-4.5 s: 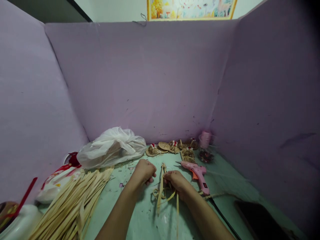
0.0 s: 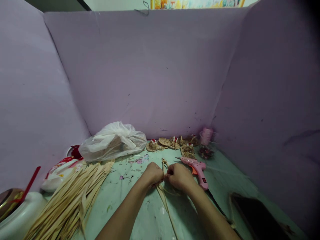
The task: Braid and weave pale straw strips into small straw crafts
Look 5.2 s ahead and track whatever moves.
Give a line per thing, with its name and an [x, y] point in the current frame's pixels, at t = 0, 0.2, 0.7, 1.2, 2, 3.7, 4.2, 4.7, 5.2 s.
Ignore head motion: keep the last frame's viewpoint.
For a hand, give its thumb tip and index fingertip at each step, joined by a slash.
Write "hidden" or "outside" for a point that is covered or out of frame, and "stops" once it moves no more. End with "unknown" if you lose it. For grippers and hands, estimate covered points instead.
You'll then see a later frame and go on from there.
pale straw braid: [163, 177] [163, 176] [160, 175] [160, 177] [160, 176] [158, 175] [159, 174] [166, 171] [165, 175]
left hand: [163, 178]/[164, 179] [164, 177]/[163, 178] [159, 172]/[157, 173] [158, 176]/[157, 177] [158, 177]/[156, 179] [158, 174]/[158, 176] [156, 177]/[155, 180] [167, 180]/[166, 179] [163, 172]/[166, 174]
right hand: [168, 177]/[168, 178] [167, 177]/[168, 179] [167, 169]/[165, 171] [181, 204]/[178, 186] [190, 128]/[188, 129] [160, 174]/[159, 176] [161, 175]/[161, 178] [163, 176]/[165, 178] [165, 173]/[165, 175]

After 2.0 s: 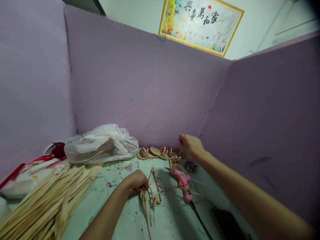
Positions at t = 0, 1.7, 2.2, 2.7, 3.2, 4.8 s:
pale straw braid: [150, 185] [149, 184] [149, 184] [157, 181] [156, 185] [152, 185]
left hand: [149, 187]/[147, 189] [148, 184]/[148, 185] [147, 186]/[146, 189] [158, 190]/[156, 189] [154, 181]/[158, 184] [149, 188]/[151, 189]
right hand: [183, 141]/[181, 142] [150, 184]/[150, 186] [151, 184]/[151, 188] [154, 186]/[156, 188] [155, 183]/[156, 185] [153, 186]/[156, 189]

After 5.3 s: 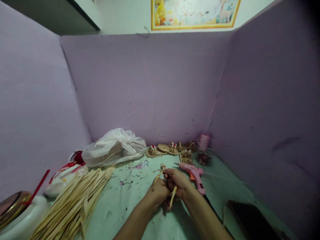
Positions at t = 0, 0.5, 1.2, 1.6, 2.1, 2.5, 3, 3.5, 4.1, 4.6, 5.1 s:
pale straw braid: [163, 175] [160, 180] [162, 184] stops
pale straw strip: hidden hidden hidden hidden [94, 154] [153, 203] [149, 201] [155, 212] [144, 204] hidden hidden
pale straw strip: hidden hidden hidden hidden hidden [149, 208] [146, 208] [145, 214] [125, 209] [120, 186] [115, 192]
left hand: [175, 188]/[174, 194] [168, 212]/[170, 218] [99, 177]/[98, 177] [92, 172]/[93, 174] [101, 152]/[103, 149] [165, 182]/[162, 185] [159, 183]/[158, 185] [163, 180]/[163, 186] [142, 175]/[140, 178] [117, 184]/[119, 184] [157, 183]/[155, 189]
right hand: [163, 171]/[166, 176] [162, 179]/[164, 182] [163, 182]/[168, 188] [164, 183]/[168, 189] [164, 184]/[168, 188] [167, 186]/[165, 185] [166, 184]/[166, 185] stops

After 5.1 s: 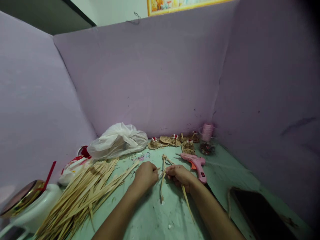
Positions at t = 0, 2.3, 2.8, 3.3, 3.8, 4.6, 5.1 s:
pale straw strip: hidden [170, 203] [178, 193] [179, 197] hidden hidden hidden
left hand: [157, 172]/[155, 178] [165, 177]/[163, 176] [163, 173]/[166, 173] [164, 174]/[165, 175] [165, 175]/[164, 174] [163, 175]/[161, 176] [163, 178]/[164, 178]
right hand: [166, 172]/[165, 174] [165, 173]/[168, 175] [166, 174]/[165, 174] [164, 174]/[166, 177] [169, 175]/[169, 175] [167, 169]/[166, 167] [165, 179]/[165, 178]

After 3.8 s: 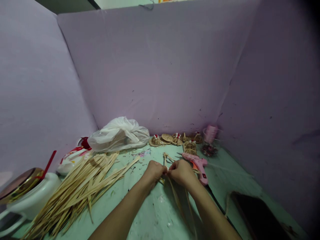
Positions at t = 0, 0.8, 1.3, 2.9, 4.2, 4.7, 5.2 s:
left hand: [166, 173]/[166, 172] [164, 173]/[162, 174] [164, 175]/[164, 176] [166, 169]/[165, 173] [163, 173]/[161, 173] [160, 174]/[161, 175] unknown
right hand: [170, 173]/[169, 173] [169, 167]/[168, 165] [165, 177]/[166, 176] [168, 172]/[169, 175] [172, 163]/[170, 167] [165, 173]/[167, 176] unknown

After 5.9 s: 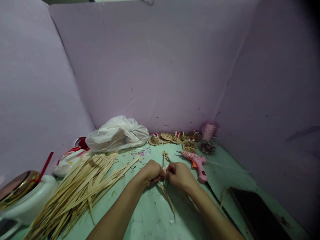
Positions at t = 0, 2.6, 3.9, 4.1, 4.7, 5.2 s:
left hand: [164, 176]/[164, 177] [160, 172]/[160, 173] [162, 172]/[159, 173] [162, 172]/[159, 173] stops

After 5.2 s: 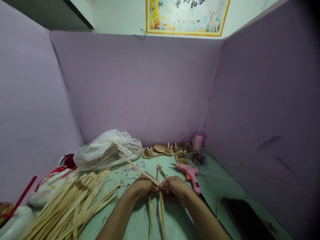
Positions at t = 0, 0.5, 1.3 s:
left hand: [156, 191]/[156, 192] [163, 188]/[165, 191] [164, 187]/[157, 190]

